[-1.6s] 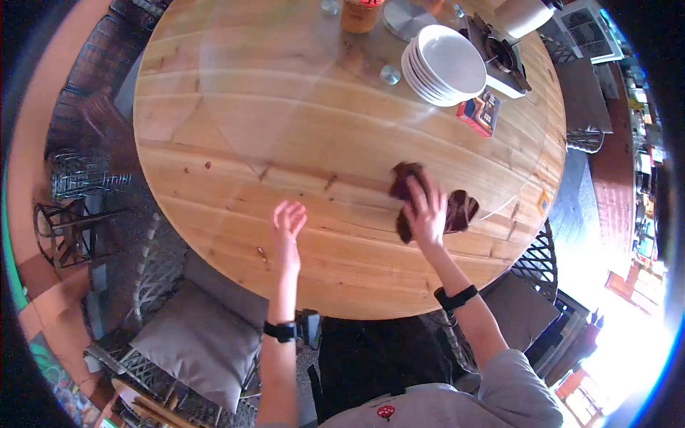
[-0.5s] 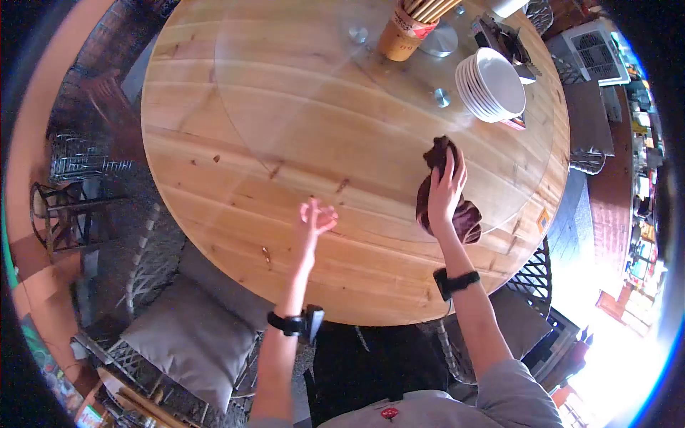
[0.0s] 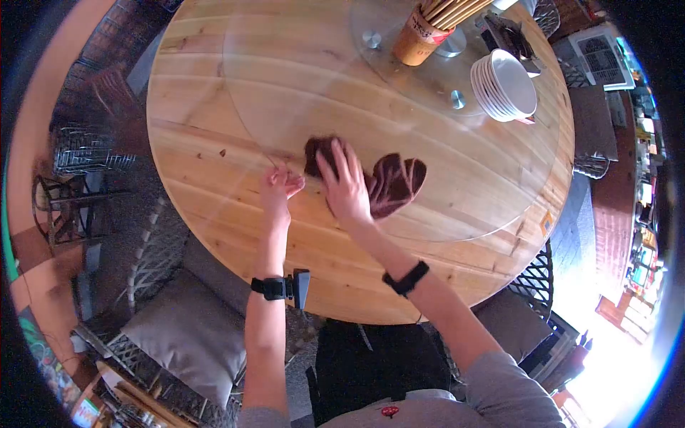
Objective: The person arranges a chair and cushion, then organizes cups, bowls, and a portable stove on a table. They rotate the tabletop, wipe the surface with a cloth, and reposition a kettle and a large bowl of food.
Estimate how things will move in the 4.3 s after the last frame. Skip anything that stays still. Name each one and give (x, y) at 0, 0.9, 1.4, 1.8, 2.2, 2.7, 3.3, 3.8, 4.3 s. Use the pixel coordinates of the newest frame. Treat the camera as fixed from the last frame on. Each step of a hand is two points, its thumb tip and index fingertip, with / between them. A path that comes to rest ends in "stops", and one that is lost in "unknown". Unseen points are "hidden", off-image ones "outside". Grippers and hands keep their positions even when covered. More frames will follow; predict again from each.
dark brown cloth: (369, 180) (386, 189) (467, 174) (396, 168) (499, 184) (447, 227) (473, 242) (479, 250) (430, 287)
round glass turntable: (394, 107) (398, 106) (397, 105) (406, 103) (411, 111) (421, 112) (424, 117) (428, 123) (426, 132)
left hand: (283, 164)/(287, 169) (381, 238)/(383, 231) (296, 168)/(296, 166) (339, 198)/(340, 202) (379, 219)/(382, 224) (373, 219)/(374, 223) (344, 208)/(364, 211) (350, 208)/(369, 213) (409, 284)/(411, 273)
right hand: (328, 183)/(323, 154) (341, 187)/(336, 159) (459, 140)/(476, 126) (356, 166)/(355, 136) (493, 183)/(501, 161) (433, 236)/(448, 215) (472, 248)/(487, 233) (480, 255)/(489, 242) (461, 284)/(451, 283)

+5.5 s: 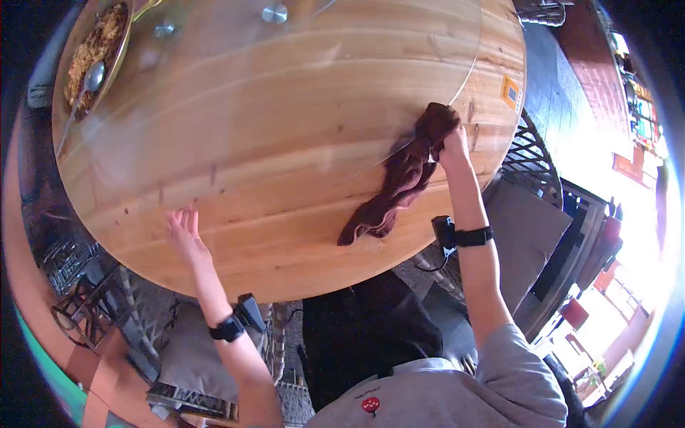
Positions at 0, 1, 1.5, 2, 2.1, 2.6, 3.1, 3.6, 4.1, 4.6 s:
dark brown cloth: (402, 177) (369, 197) (316, 213) (304, 164) (293, 170) (258, 43) (234, 111) (200, 172) (258, 158) (213, 254)
round glass turntable: (268, 70) (264, 71) (257, 71) (246, 52) (246, 47) (219, 46) (212, 45) (221, 29) (149, 39) (116, 63)
left hand: (171, 213)/(175, 208) (198, 205)/(208, 203) (221, 216)/(241, 203) (177, 212)/(198, 196) (183, 210)/(202, 198) (183, 208)/(204, 201) (185, 209)/(207, 202) (213, 206)/(224, 193) (136, 272)/(155, 265) (60, 234)/(69, 227)
right hand: (441, 110)/(434, 108) (409, 145)/(401, 139) (346, 171)/(338, 172) (282, 196)/(277, 179) (273, 211)/(267, 191) (224, 52)/(234, 27) (213, 139)/(217, 111) (178, 216)/(175, 195) (254, 201)/(251, 190) (206, 282)/(204, 252)

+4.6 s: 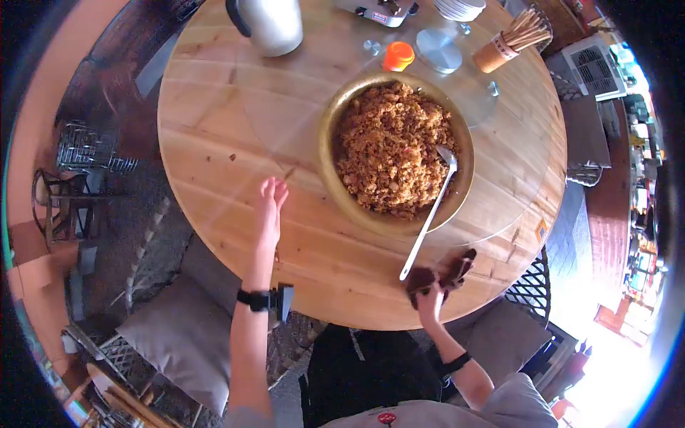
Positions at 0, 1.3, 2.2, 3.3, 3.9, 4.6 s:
dark brown cloth: (441, 278) (348, 269) (300, 276) stops
round glass turntable: (401, 105) (348, 83) (322, 73) stops
steel kettle with black lid and handle: (270, 21) (270, 21) (270, 21) (248, 126) (259, 134) (259, 134)
left hand: (270, 181)/(275, 179) (223, 205)/(228, 205) (199, 202)/(178, 181) (221, 212)/(222, 214) (183, 210)/(180, 205) (203, 232)/(203, 224)
right hand: (415, 290)/(425, 275) (380, 239)/(368, 232) (248, 215)/(257, 214) (181, 174)/(193, 184) (386, 253)/(377, 240) (437, 240)/(430, 216)

